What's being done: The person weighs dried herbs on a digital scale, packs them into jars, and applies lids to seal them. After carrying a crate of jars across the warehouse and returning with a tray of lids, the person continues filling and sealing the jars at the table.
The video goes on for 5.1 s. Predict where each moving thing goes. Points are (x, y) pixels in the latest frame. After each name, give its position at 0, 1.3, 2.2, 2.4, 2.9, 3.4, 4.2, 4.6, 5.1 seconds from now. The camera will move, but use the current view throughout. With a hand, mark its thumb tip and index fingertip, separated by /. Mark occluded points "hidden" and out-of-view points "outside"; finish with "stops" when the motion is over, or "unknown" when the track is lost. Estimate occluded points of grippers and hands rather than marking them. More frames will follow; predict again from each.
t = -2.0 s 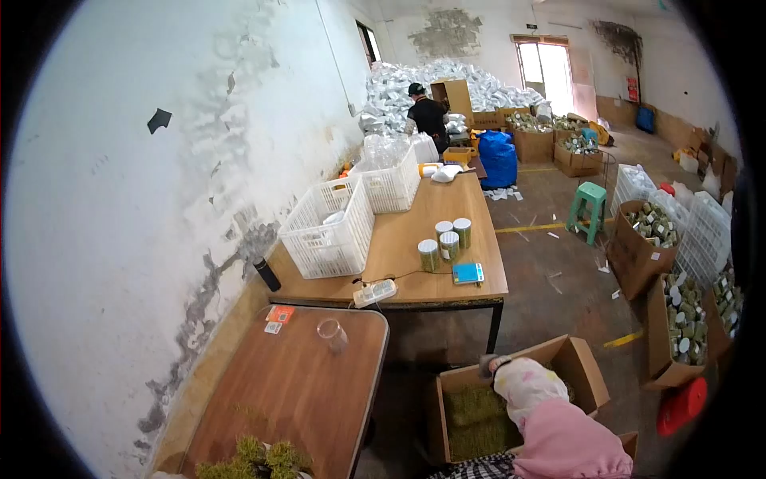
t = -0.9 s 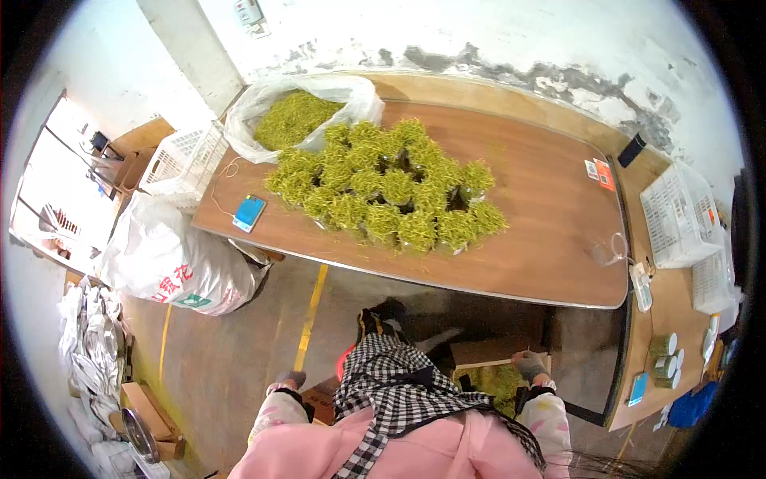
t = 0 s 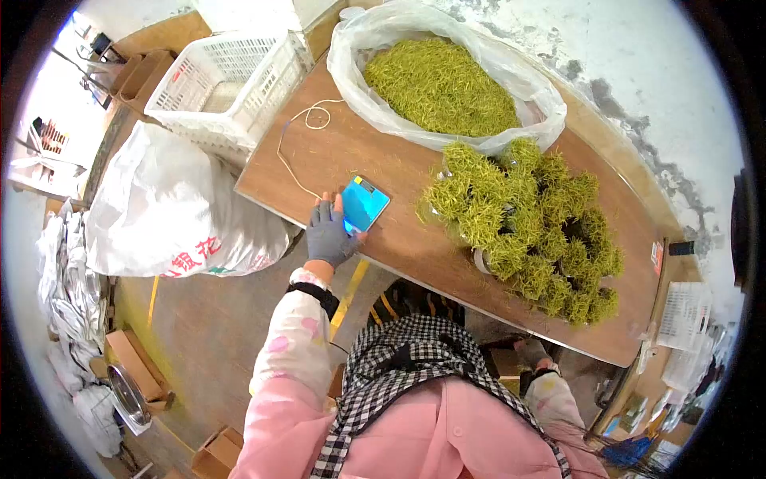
left hand: (361, 230)/(336, 193) (314, 210)/(326, 185) (335, 207)/(336, 191) (334, 209)/(338, 190) (283, 181)/(277, 152) stops
right hand: (513, 345)/(514, 345) (359, 250)/(376, 238) (381, 230)/(383, 233) (386, 226)/(382, 235) (381, 220)/(382, 238) (374, 219)/(377, 239) (375, 222)/(379, 240) (407, 226)/(436, 239) (423, 185)/(464, 208)

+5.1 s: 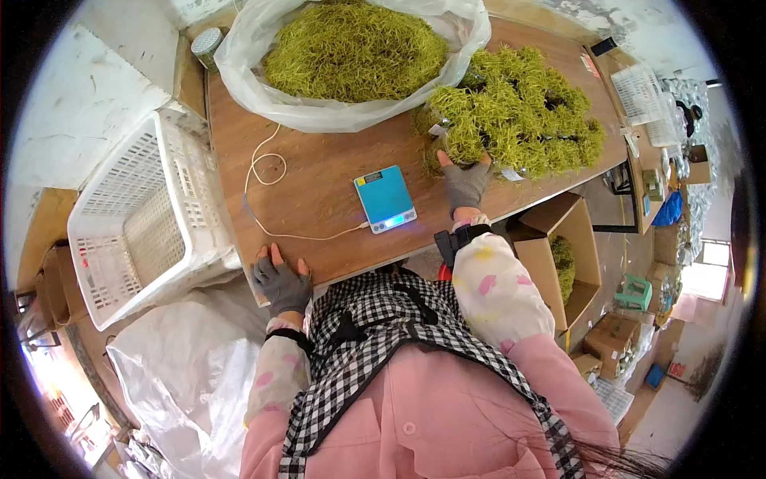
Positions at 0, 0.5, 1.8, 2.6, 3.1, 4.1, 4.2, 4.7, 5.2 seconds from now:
open clear jar of dried herbs: (463, 150) (403, 186) (383, 182) (383, 182) (383, 182) (383, 158) (387, 160) (386, 158) (378, 160)
pinch of dried green herbs: hidden hidden hidden hidden (376, 65) (393, 135) (383, 138) (374, 139) hidden
left hand: (298, 258)/(274, 242) (298, 258)/(273, 243) (374, 229)/(360, 207) (341, 206)/(315, 180) (346, 190)/(320, 157) (385, 175)/(345, 124) (382, 180)/(347, 130) (383, 182)/(364, 143) (382, 183)/(362, 146)
right hand: (440, 151)/(483, 146) (386, 201)/(423, 167) (409, 214)/(409, 192) (380, 76)/(374, 62) (375, 66)/(371, 52) (397, 143)/(393, 126) (395, 148)/(388, 132) (394, 164)/(387, 142) (380, 156)/(386, 152)

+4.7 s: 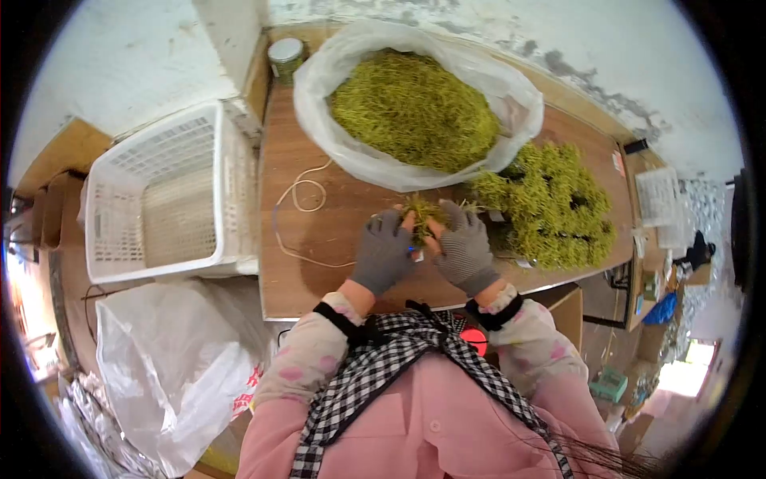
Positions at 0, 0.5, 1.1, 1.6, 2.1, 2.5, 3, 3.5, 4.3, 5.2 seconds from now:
empty white plastic crate: (171, 198) (171, 198) (170, 199) (174, 202) (117, 233) (149, 274) (520, 396) outside outside outside
left hand: (417, 248)/(412, 210) (415, 248)/(408, 211) (155, 254)/(164, 256) (158, 261)/(165, 252) (145, 354)/(134, 345) (250, 461)/(224, 423) outside/(435, 460) outside outside outside
right hand: (432, 237)/(432, 215) (421, 225)/(425, 220) (377, 241)/(372, 216) (483, 260)/(478, 251) (488, 325)/(483, 314) (425, 451)/(430, 406) outside outside outside outside

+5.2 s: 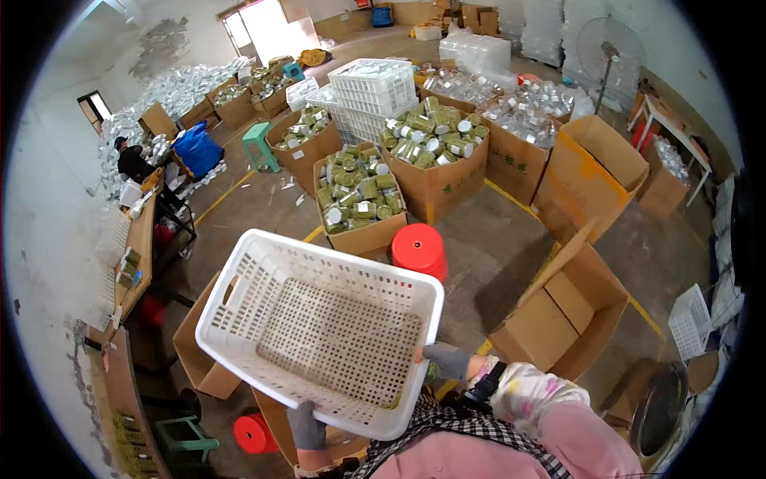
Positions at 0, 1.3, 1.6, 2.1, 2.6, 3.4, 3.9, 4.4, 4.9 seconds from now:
empty white plastic crate: (323, 333) (209, 205) (199, 184) (218, 138) (238, 103) (229, 106) (204, 121) (217, 97) (225, 82)
left hand: (314, 403)/(311, 400) (205, 234)/(205, 240) (192, 202)/(193, 209) (208, 158)/(207, 160) (227, 119)/(226, 119) (219, 116)/(220, 117) (198, 132)/(198, 132) (209, 106)/(209, 107) (218, 89)/(219, 90)
right hand: (415, 354)/(404, 353) (242, 190)/(243, 199) (226, 174)/(227, 180) (241, 132)/(241, 135) (254, 101)/(255, 106) (246, 104)/(247, 108) (221, 115)/(221, 118) (232, 96)/(234, 99) (240, 83)/(241, 85)

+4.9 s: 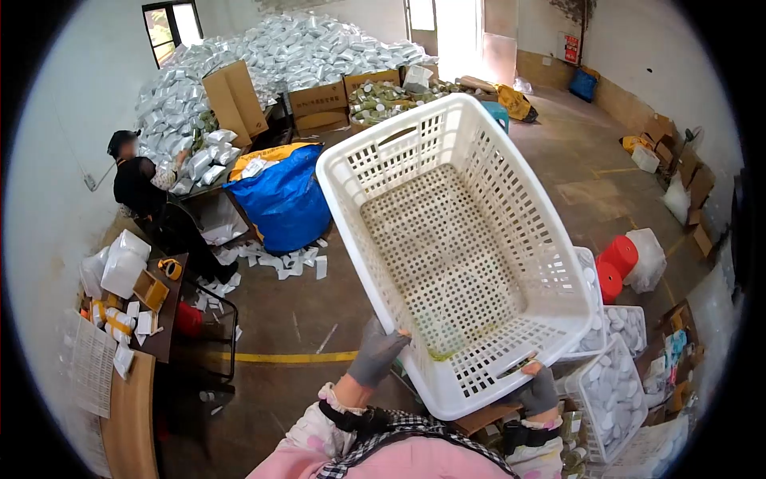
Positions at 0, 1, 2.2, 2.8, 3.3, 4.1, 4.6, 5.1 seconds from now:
empty white plastic crate: (452, 254) (446, 223) (491, 131) (554, 148) (587, 210) (590, 247) stops
left hand: (409, 327)/(407, 307) (433, 254)/(422, 243) (469, 125)/(470, 126) (529, 137)/(529, 140) (574, 193)/(573, 195) (578, 241)/(574, 241) (564, 201)/(562, 197) (540, 208)/(541, 211)
right hand: (527, 366)/(518, 346) (513, 271)/(503, 271) (503, 158)/(502, 159) (554, 162)/(554, 168) (576, 204)/(575, 206) (572, 193)/(569, 193) (542, 170)/(542, 173) (481, 146)/(483, 150)

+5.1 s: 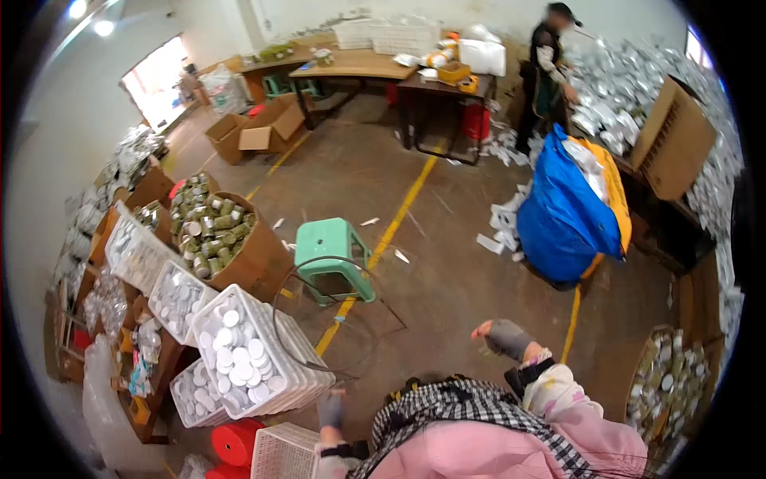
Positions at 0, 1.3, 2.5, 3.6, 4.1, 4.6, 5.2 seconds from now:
left hand: (343, 393)/(341, 394) (381, 292)/(364, 307) (351, 205)/(351, 210) (272, 172)/(273, 179) (225, 181)/(230, 184) (181, 193)/(181, 197) (128, 236)/(130, 240)
right hand: (480, 330)/(474, 337) (460, 178)/(467, 184) (337, 130)/(339, 131) (225, 146)/(227, 147) (195, 170)/(196, 170) (144, 189)/(146, 189) (117, 211)/(119, 212)

